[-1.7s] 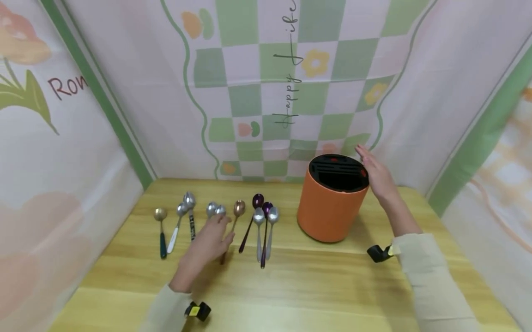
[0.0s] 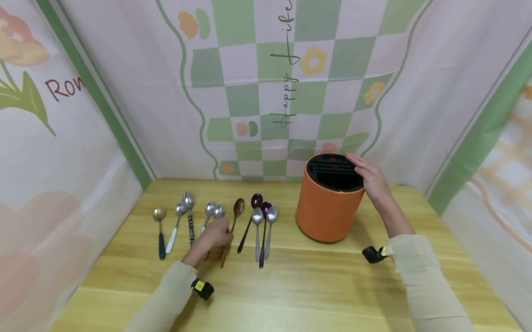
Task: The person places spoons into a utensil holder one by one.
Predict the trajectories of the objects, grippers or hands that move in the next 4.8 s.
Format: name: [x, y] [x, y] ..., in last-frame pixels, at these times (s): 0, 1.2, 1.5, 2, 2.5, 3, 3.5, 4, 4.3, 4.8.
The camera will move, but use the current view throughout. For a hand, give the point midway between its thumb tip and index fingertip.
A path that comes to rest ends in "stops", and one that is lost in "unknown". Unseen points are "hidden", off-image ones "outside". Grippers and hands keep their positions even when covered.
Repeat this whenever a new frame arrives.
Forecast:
copper long-handled spoon: [232, 229] [252, 199] [261, 188] [285, 170] [311, 146] [332, 136] [344, 144] [347, 153] [347, 157] [342, 158]
left hand: [243, 236] [267, 211] [277, 200] [299, 181] [325, 158] [346, 149] [357, 157] [361, 162] [359, 167] [356, 170]

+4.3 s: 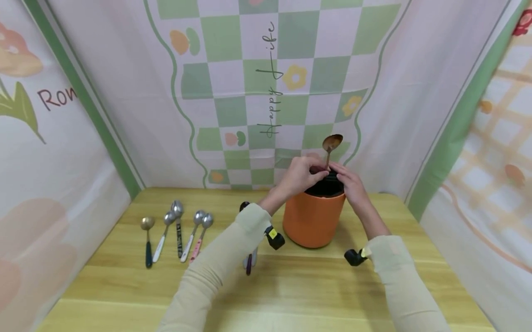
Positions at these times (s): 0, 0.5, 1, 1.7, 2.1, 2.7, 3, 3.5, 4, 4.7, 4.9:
copper long-handled spoon: [327, 163] [323, 165] [323, 172] [323, 177] hidden hidden hidden hidden hidden hidden hidden
left hand: [339, 173] [337, 176] [334, 179] [331, 177] [313, 178] [265, 197] [254, 211] [248, 228] [245, 231] [244, 231] [243, 226]

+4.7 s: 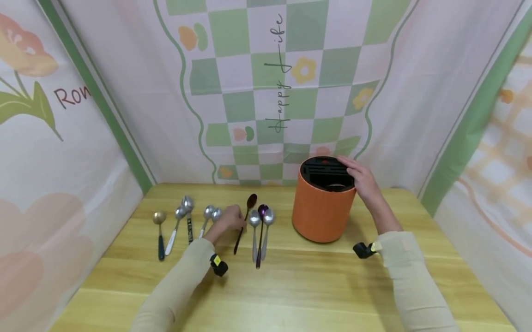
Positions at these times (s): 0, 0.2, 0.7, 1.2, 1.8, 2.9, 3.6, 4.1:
dark purple round-bowled spoon: [244, 224] [242, 219] [244, 209] [248, 201] [260, 191] [288, 166] [310, 148] [328, 147]
left hand: [253, 226] [252, 222] [256, 211] [261, 205] [273, 198] [299, 172] [323, 154] [341, 155]

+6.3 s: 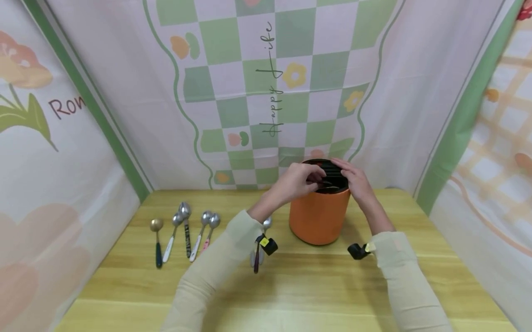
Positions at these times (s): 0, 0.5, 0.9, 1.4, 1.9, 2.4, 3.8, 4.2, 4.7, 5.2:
purple long-handled spoon: [257, 255] [257, 255] [257, 255] [257, 255] [257, 255] [256, 240] [255, 220] [262, 208] [278, 183] [289, 157]
left hand: [333, 180] [312, 182] [291, 194] [276, 216] [268, 233] [269, 234] [277, 211] [282, 198] [292, 180] [303, 158]

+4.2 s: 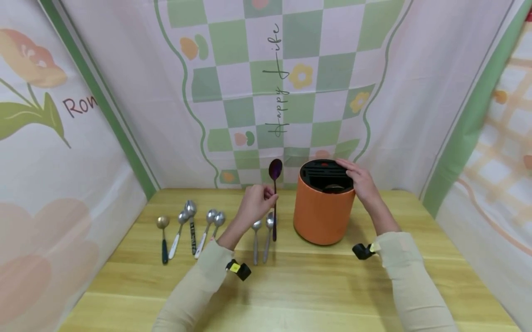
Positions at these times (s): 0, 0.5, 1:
purple long-handled spoon: [275, 199] [285, 180] [297, 156]
left hand: [287, 197] [297, 179] [309, 158]

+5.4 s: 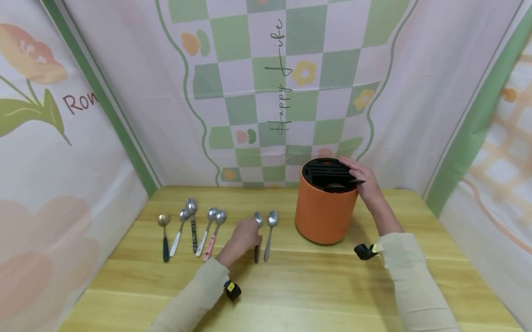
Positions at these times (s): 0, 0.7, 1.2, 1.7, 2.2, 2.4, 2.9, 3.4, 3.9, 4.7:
silver steel spoon: [257, 236] [256, 236] [259, 230] [262, 220] [269, 209] [272, 206] [280, 198] [289, 185] [307, 164] [330, 148]
left hand: [269, 241] [268, 241] [270, 233] [277, 221] [285, 212] [287, 209] [293, 202] [301, 191] [316, 170] [338, 154]

